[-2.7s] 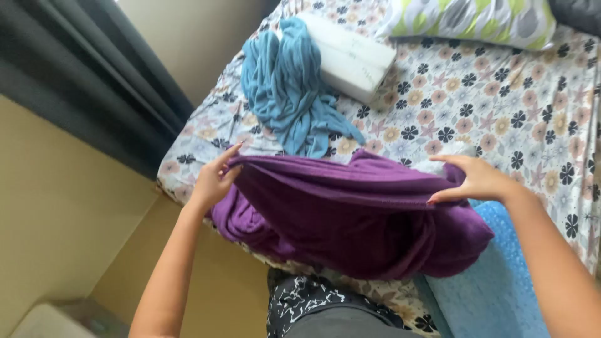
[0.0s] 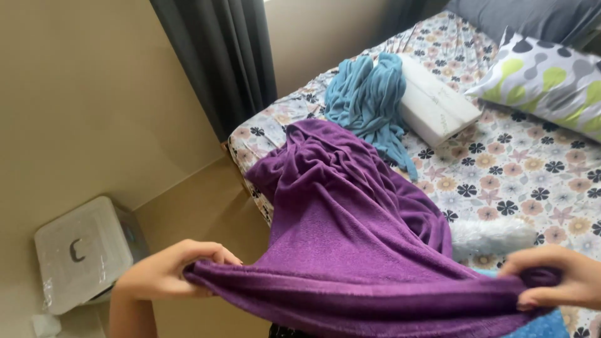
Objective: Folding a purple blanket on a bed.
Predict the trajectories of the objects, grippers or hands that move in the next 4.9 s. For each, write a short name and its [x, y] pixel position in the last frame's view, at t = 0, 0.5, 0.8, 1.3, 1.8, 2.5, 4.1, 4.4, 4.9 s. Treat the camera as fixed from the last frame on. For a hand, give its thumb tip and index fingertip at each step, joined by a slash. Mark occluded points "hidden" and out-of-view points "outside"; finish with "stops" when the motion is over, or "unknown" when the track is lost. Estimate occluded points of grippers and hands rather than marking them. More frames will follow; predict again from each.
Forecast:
purple fleece blanket: [352, 230] [341, 247] [336, 246] [338, 213] [339, 217] [336, 212] [347, 130] [360, 159] [348, 129]
left hand: [217, 292]/[230, 274] [190, 298]/[190, 286] [154, 230]/[162, 218] [247, 187]/[261, 207] [266, 239]/[255, 245] [255, 257]/[249, 252] [108, 1]/outside [248, 88]/[270, 91] [223, 68]/[253, 65]

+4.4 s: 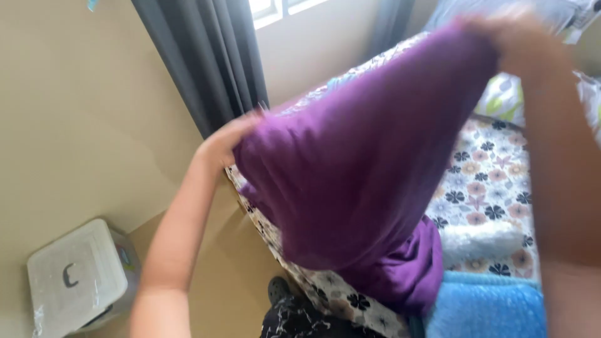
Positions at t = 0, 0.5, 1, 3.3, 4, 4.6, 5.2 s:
purple fleece blanket: [362, 169] [349, 143] [334, 170] [401, 168] [352, 262] [352, 246] [358, 242]
left hand: [259, 110]/[278, 112] [237, 95]/[261, 91] [235, 97]/[241, 95] [274, 129]/[275, 131] [283, 308]/[284, 307] outside [309, 249]/[318, 256]
right hand: [458, 53]/[455, 49] [447, 112]/[456, 84] [445, 69]/[441, 72] unknown

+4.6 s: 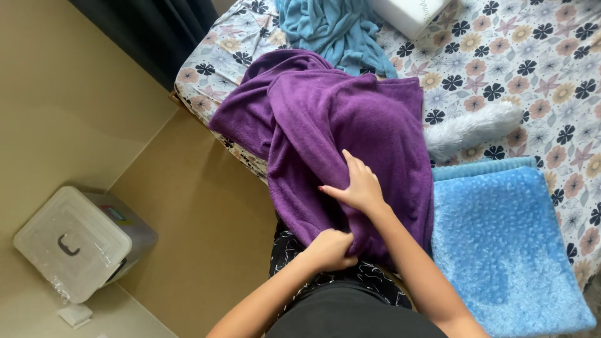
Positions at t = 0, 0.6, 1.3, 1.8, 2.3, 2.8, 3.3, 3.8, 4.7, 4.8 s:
purple fleece blanket: [338, 155] [344, 148] [330, 143] [328, 156] [346, 168] [373, 198] [370, 196] [360, 198] [335, 142] [337, 134]
left hand: [353, 261]/[346, 248] [295, 169]/[306, 173] [320, 173]/[319, 163] [363, 247]/[364, 240] [324, 149]/[313, 125] [370, 242]/[371, 223] [354, 239]/[361, 234] [293, 183]/[301, 196] outside outside/[181, 1]
right hand: [326, 183]/[346, 150] [338, 210]/[331, 188] [387, 134]/[385, 127] [364, 176]/[380, 146] [431, 216]/[433, 198] [489, 283]/[507, 273] [405, 180]/[426, 165] [383, 186]/[391, 173] [468, 220]/[470, 216] [460, 222]/[463, 217]

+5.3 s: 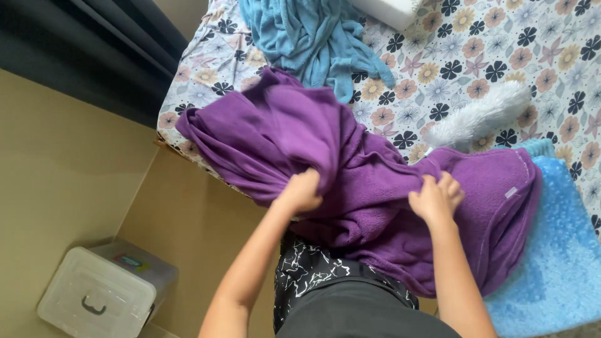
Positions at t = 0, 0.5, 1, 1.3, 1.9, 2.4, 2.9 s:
purple fleece blanket: [366, 188] [368, 182] [375, 185] [373, 187] [369, 186] [370, 188] [377, 202]
left hand: [316, 195]/[314, 178] [332, 233]/[340, 218] [314, 152]/[311, 155] [312, 152]/[310, 154] [273, 136]/[265, 131] [296, 147]/[297, 128] [341, 184]/[352, 153]
right hand: [413, 195]/[424, 178] [319, 166]/[320, 143] [352, 194]/[367, 165] [343, 200]/[355, 179] [331, 204]/[328, 193] [345, 224]/[341, 213] [368, 177]/[366, 169]

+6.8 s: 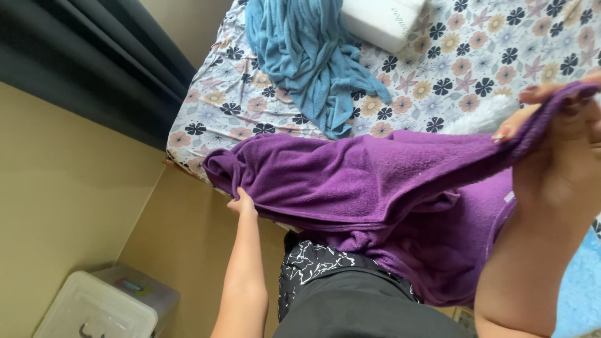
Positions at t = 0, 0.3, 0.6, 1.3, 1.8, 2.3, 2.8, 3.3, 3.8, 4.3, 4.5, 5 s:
purple fleece blanket: [380, 197] [380, 198] [380, 195] [372, 194] [360, 196] [366, 213] [379, 210] [377, 201] [377, 190] [375, 188] [378, 188] [385, 185]
left hand: [239, 187]/[240, 198] [225, 188]/[232, 190] [220, 192]/[230, 184] [198, 182]/[203, 174] [183, 137]/[189, 129] [272, 124]/[277, 110] [300, 155]/[302, 151] [301, 156]/[307, 143] [267, 154]/[267, 141] [321, 186]/[327, 179] [317, 185]/[324, 170] [308, 191]/[303, 189]

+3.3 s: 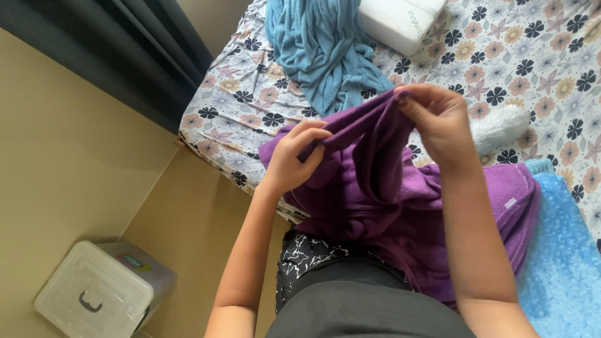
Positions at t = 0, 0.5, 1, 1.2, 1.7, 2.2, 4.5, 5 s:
purple fleece blanket: [390, 197] [390, 191] [388, 192] [391, 194] [398, 190] [412, 185] [438, 195] [416, 227]
left hand: [321, 148]/[328, 135] [286, 149]/[288, 135] [334, 187]/[340, 182] [330, 187]/[338, 174] [320, 191]/[316, 189] [280, 177]/[286, 176] [348, 331]/[329, 285] outside
right hand: [401, 102]/[397, 93] [424, 55]/[428, 45] [409, 67]/[411, 57] [419, 66]/[423, 55] [483, 41]/[488, 35] [570, 42]/[570, 30] unknown

